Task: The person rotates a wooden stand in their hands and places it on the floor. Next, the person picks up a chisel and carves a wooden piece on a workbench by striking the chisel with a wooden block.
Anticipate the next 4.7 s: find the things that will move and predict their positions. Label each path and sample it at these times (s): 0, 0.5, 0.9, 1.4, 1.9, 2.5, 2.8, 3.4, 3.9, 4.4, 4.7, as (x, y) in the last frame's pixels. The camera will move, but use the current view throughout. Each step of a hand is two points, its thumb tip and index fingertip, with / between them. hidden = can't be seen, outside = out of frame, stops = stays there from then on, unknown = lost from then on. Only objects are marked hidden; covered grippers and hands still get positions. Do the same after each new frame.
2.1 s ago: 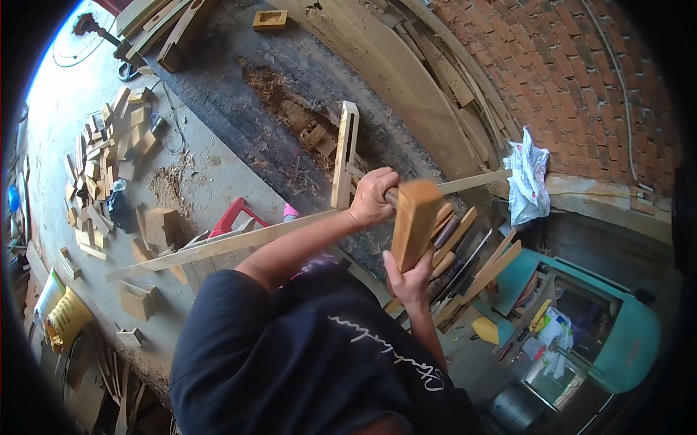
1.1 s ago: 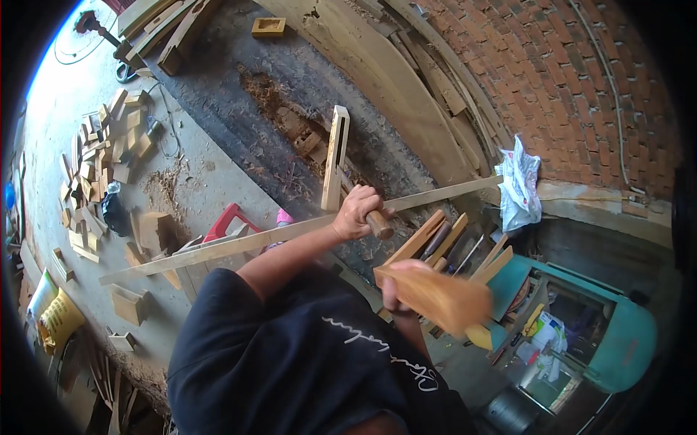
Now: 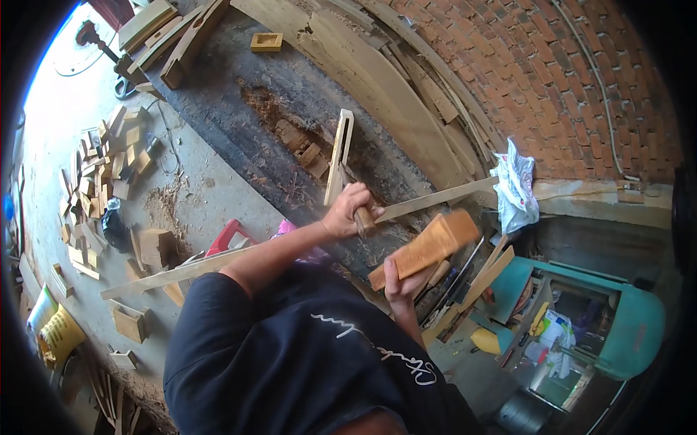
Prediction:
chisel with wooden handle: (355, 198) (368, 121) (366, 105) (348, 129) (354, 157) (350, 178) (354, 153) (229, 249) (230, 262) (285, 193) (321, 110)
thick orange-brown wooden mallet block: (426, 248) (348, 220) (346, 223) (344, 223) (416, 231) (442, 252) (409, 237) (388, 243) (404, 251) (424, 260) (416, 262)
long thin wooden strip: (381, 214) (381, 214) (381, 214) (381, 214) (381, 214) (381, 214) (381, 214) (332, 234) (337, 237) (319, 197) (326, 126)
left hand: (383, 215)/(367, 211) (391, 126)/(383, 126) (388, 102)/(376, 115) (371, 121)/(362, 134) (381, 145)/(366, 155) (372, 168)/(357, 173) (380, 149)/(365, 155) (263, 260)/(251, 249) (261, 272)/(255, 262) (310, 210)/(309, 200) (343, 134)/(334, 122)
right hand: (389, 263)/(422, 243) (348, 251)/(367, 233) (347, 254)/(364, 240) (343, 255)/(361, 239) (392, 248)/(420, 238) (388, 260)/(413, 243) (385, 254)/(411, 244) (379, 253)/(390, 244) (394, 261)/(404, 248) (413, 271)/(420, 261) (404, 269)/(417, 262)

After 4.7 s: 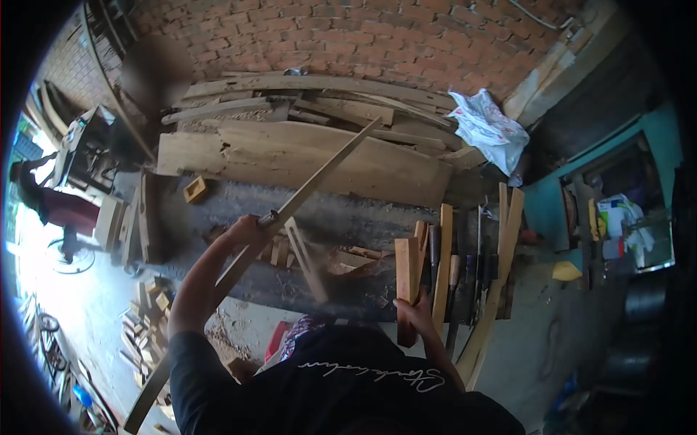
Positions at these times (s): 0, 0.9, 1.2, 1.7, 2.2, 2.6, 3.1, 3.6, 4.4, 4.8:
chisel with wooden handle: (248, 229) (239, 175) (245, 201) (322, 270) (328, 281) (315, 281) (303, 284) stops
thick orange-brown wooden mallet block: (406, 287) (366, 273) (355, 266) (376, 282) (396, 299) (381, 296) (377, 293) (391, 321) (350, 301) (383, 342)
long thin wooden strip: (265, 234) (221, 183) (232, 163) stops
left hand: (274, 235)/(266, 228) (253, 164)/(255, 164) (267, 191)/(266, 188) (351, 277)/(341, 270) (357, 275)/(343, 279) (339, 275)/(329, 280) (326, 278)/(316, 283) (329, 276)/(319, 280) (328, 286)/(319, 287) (328, 282)/(317, 284)
right hand: (397, 301)/(409, 286) (356, 289)/(371, 276) (348, 285)/(362, 270) (370, 299)/(379, 281) (387, 317)/(398, 296) (371, 319)/(383, 299) (357, 323)/(375, 297) (357, 340)/(356, 323) (344, 331)/(359, 303) (337, 347)/(339, 331)

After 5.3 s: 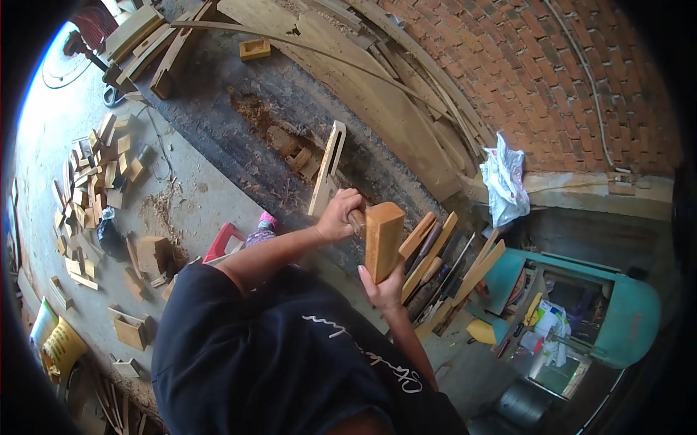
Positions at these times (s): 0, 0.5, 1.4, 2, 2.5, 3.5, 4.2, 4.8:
chisel with wooden handle: (348, 207) (360, 193) (371, 139) (329, 168) (352, 203) (409, 241) (401, 227) (402, 225)
thick orange-brown wooden mallet block: (382, 241) (414, 253) (335, 232) (371, 258) (395, 245) (396, 269) (414, 269) (455, 278)
pale slotted wooden piece: (328, 169) (328, 169) (328, 169) (334, 173) (385, 202) (368, 197) stops
left hand: (372, 219)/(358, 215) (374, 196)/(365, 194) (398, 144)/(385, 148) (342, 179)/(326, 164) (377, 204)/(373, 200) (431, 253)/(420, 246) (427, 239)/(414, 233) (428, 235)/(417, 229)
right hand: (361, 266)/(388, 249) (375, 274)/(405, 256) (330, 262)/(354, 241) (358, 275)/(377, 267) (397, 246)/(384, 241) (394, 268)/(395, 262) (406, 275)/(411, 267) (435, 287)/(449, 268)

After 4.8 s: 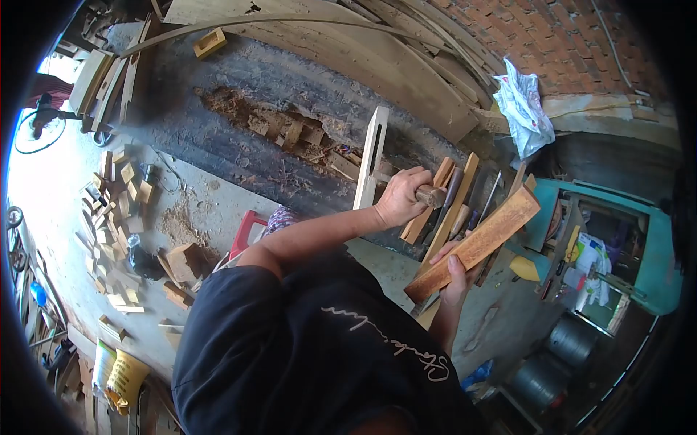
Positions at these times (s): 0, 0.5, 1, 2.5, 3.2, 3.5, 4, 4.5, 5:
chisel with wooden handle: (407, 188) (410, 186) (411, 183) (400, 190) (397, 197) (398, 206) (398, 201) (393, 211) (393, 201)
thick orange-brown wooden mallet block: (477, 243) (496, 252) (507, 254) (491, 248) (501, 261) (449, 244) (497, 336) (433, 255) (452, 256)
left hand: (440, 194)/(426, 189) (441, 192)/(425, 187) (440, 188)/(425, 183) (428, 193)/(414, 190) (426, 201)/(411, 200) (423, 211)/(411, 206) (421, 214)/(412, 206) (416, 229)/(406, 219) (400, 210)/(396, 207)
right hand: (455, 258)/(470, 230) (466, 268)/(492, 237) (473, 268)/(501, 236) (433, 276)/(479, 257) (442, 296)/(466, 281) (424, 292)/(450, 272) (425, 301)/(442, 295) (401, 291)/(426, 278) (416, 295)/(454, 280)

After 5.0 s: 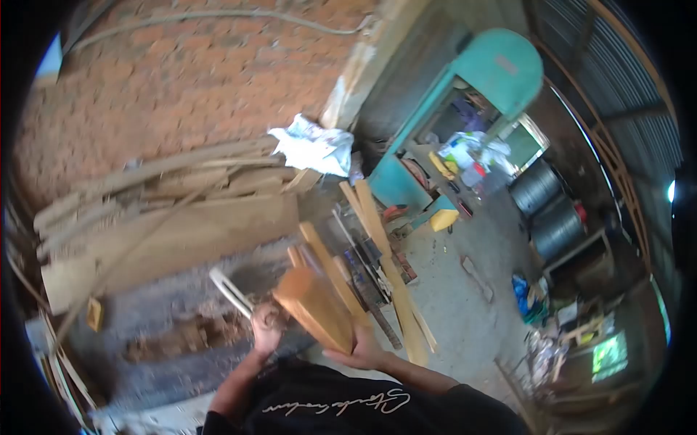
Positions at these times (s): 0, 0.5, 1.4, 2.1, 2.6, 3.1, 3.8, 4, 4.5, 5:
chisel with wooden handle: (271, 316) (244, 331) hidden hidden (223, 330) (277, 314) (273, 318) (271, 321) (264, 310) (250, 289)
thick orange-brown wooden mallet block: (316, 309) (303, 320) (353, 329) (349, 334) (307, 327) (326, 304) (352, 298) (340, 301) (302, 320) (316, 328)
left hand: (281, 316)/(277, 317) (272, 314)/(279, 310) (328, 313)/(337, 307) (316, 315)/(325, 308) (260, 316)/(262, 303) (288, 318)/(286, 311) (295, 312)/(282, 316) (291, 317)/(279, 321) (277, 298)/(271, 308) (266, 276)/(260, 286)
right hand: (325, 350)/(337, 317) (327, 356)/(329, 325) (343, 351)/(352, 319) (345, 362)/(357, 333) (336, 363)/(337, 332) (335, 347)/(346, 311) (337, 349)/(348, 318) (333, 348)/(345, 316) (310, 343)/(315, 323) (327, 354)/(331, 334)

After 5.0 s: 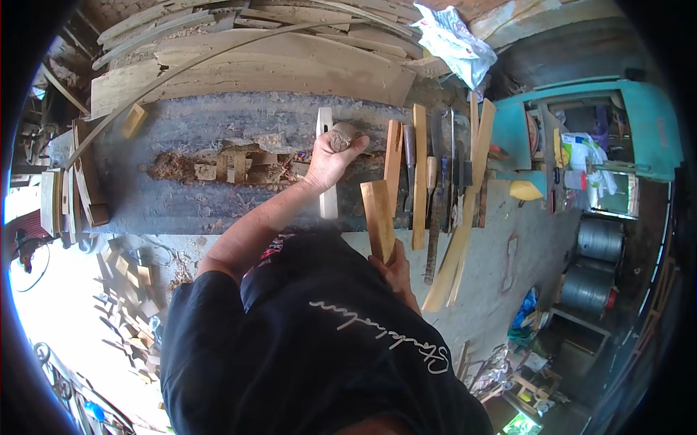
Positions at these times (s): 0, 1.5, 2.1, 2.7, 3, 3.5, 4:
chisel with wooden handle: (339, 145) (355, 184) (355, 181) (347, 176) (336, 167) (348, 138) (355, 185)
thick orange-brown wooden mallet block: (379, 223) (415, 223) (486, 253) (391, 208) (463, 226) (449, 217) (455, 224)
left hand: (366, 140)/(353, 148) (380, 192)/(367, 187) (379, 189)/(369, 182) (362, 177)/(357, 176) (351, 162)/(343, 166) (376, 139)/(363, 144) (387, 188)/(371, 187)
right hand: (373, 258)/(389, 238) (387, 259)/(406, 244) (410, 258)/(429, 242) (381, 245)/(405, 226) (401, 252)/(439, 231) (397, 249)/(430, 229) (410, 249)/(447, 229)

